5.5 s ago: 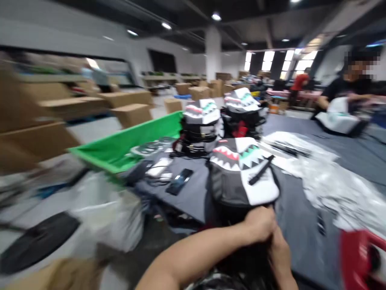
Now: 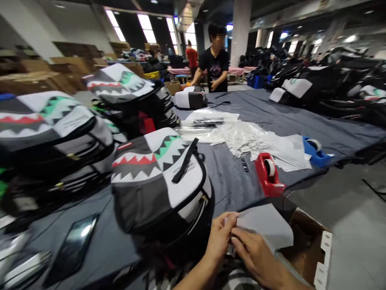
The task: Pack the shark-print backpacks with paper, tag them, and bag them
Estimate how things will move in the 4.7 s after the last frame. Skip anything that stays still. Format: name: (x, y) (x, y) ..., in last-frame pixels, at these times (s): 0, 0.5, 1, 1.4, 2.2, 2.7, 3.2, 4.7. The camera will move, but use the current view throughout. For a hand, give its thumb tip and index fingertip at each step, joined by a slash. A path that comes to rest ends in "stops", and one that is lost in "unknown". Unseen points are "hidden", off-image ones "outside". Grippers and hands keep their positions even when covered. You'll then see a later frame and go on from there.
white wrapping paper sheet: (265, 226) (192, 264) (171, 259) (179, 250) (188, 236) (189, 224) (188, 226) (183, 226)
left hand: (238, 213)/(241, 216) (177, 272)/(187, 258) (141, 250)/(142, 248) (178, 236)/(181, 234) (174, 244)/(180, 238) (177, 240)/(181, 232) (180, 239)/(185, 230) (171, 232)/(162, 235)
right hand: (239, 238)/(230, 235) (196, 247)/(202, 247) (183, 228)/(192, 227) (190, 228)/(191, 226) (215, 229)/(212, 211) (204, 200)/(207, 202) (204, 215)/(200, 214) (196, 218)/(202, 207)

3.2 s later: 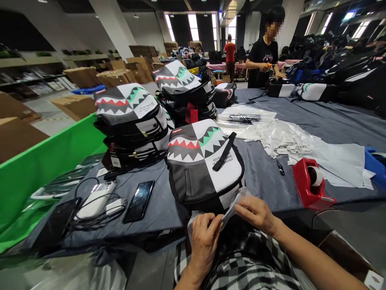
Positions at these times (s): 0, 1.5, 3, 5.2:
white wrapping paper sheet: (226, 213) (222, 211) (217, 207) (227, 203)
left hand: (218, 222)/(221, 216) (212, 214)/(206, 214) (199, 213)/(206, 211) (209, 213)/(203, 216)
right hand: (241, 208)/(238, 205) (232, 209)/(240, 200) (235, 203)/(234, 205) (231, 194)/(234, 194)

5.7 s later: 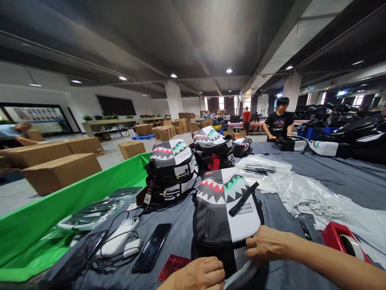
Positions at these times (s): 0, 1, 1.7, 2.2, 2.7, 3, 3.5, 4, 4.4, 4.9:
shark-print backpack: (227, 213) (227, 210) (227, 216) (229, 217) (230, 215) (231, 215) (234, 209) (234, 210) (232, 205) (237, 207)
white wrapping paper sheet: (240, 275) (249, 272) (249, 273) (239, 285) (237, 275) (238, 276) (255, 269) (267, 251) stops
left hand: (222, 285)/(219, 287) (236, 277)/(235, 282) outside (238, 289)/(226, 288) (224, 272)/(223, 270) (226, 270)/(223, 271) (261, 237)/(262, 278) (265, 259)/(259, 275) (262, 263)/(260, 272) (274, 277)/(262, 267)
right hand: (253, 259)/(254, 256) (265, 278)/(264, 283) (261, 250)/(262, 263) outside/(246, 281) (250, 269)/(252, 274) (253, 265)/(245, 262) (259, 261)/(258, 266) (369, 278)/(365, 276) (369, 272)/(375, 286) (319, 287)/outside

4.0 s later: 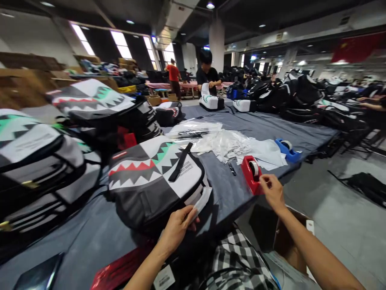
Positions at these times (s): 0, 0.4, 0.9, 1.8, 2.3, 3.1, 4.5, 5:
white wrapping paper sheet: (202, 200) (203, 196) (202, 199) (203, 197) (204, 198) (194, 213) hidden hidden
left hand: (200, 207)/(198, 220) (199, 210)/(199, 217) (209, 214)/(201, 212) (199, 210)/(202, 214) (197, 211)/(202, 212) (181, 248)/(191, 235) unknown
right hand: (260, 179)/(258, 178) (260, 175)/(262, 180) (237, 199)/(238, 205) (196, 212)/(195, 215) (199, 217)/(197, 216) (210, 197)/(207, 200) unknown

